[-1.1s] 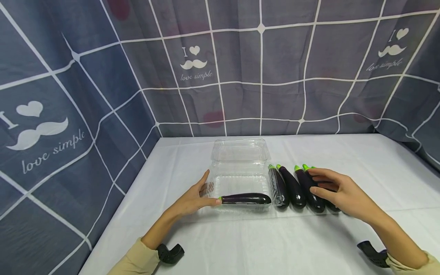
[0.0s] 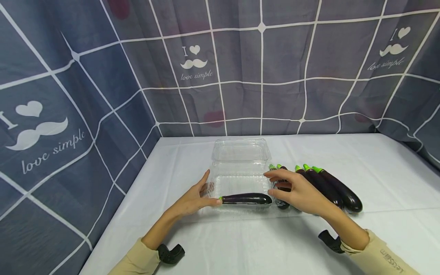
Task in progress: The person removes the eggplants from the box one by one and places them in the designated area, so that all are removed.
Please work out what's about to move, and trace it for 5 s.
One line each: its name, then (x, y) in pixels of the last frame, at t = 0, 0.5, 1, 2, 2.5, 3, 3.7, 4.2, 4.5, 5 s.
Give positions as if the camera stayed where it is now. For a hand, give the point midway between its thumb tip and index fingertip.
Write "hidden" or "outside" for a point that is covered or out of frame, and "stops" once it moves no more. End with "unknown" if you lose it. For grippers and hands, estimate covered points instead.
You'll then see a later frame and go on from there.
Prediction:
dark purple eggplant with green stem: (247, 199) (247, 199) (247, 199) (241, 193) (247, 184) (248, 181) (249, 178) (248, 178) (248, 177) (256, 173)
right hand: (265, 185) (246, 189) (237, 187) (237, 191) (240, 181) (240, 183) (241, 177) (241, 177) (240, 175) (249, 170)

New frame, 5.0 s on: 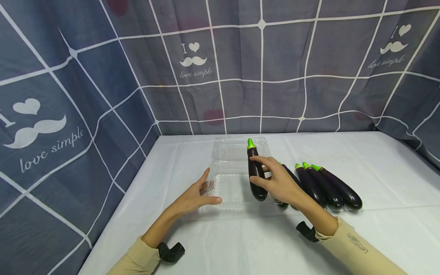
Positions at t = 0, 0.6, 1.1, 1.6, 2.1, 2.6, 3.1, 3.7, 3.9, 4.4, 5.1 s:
dark purple eggplant with green stem: (256, 171) (282, 171) (318, 174) (345, 177) (362, 181) (363, 183) (359, 187) stops
right hand: (249, 169) (276, 168) (312, 170) (339, 173) (356, 176) (361, 178) (357, 182) (358, 182) stops

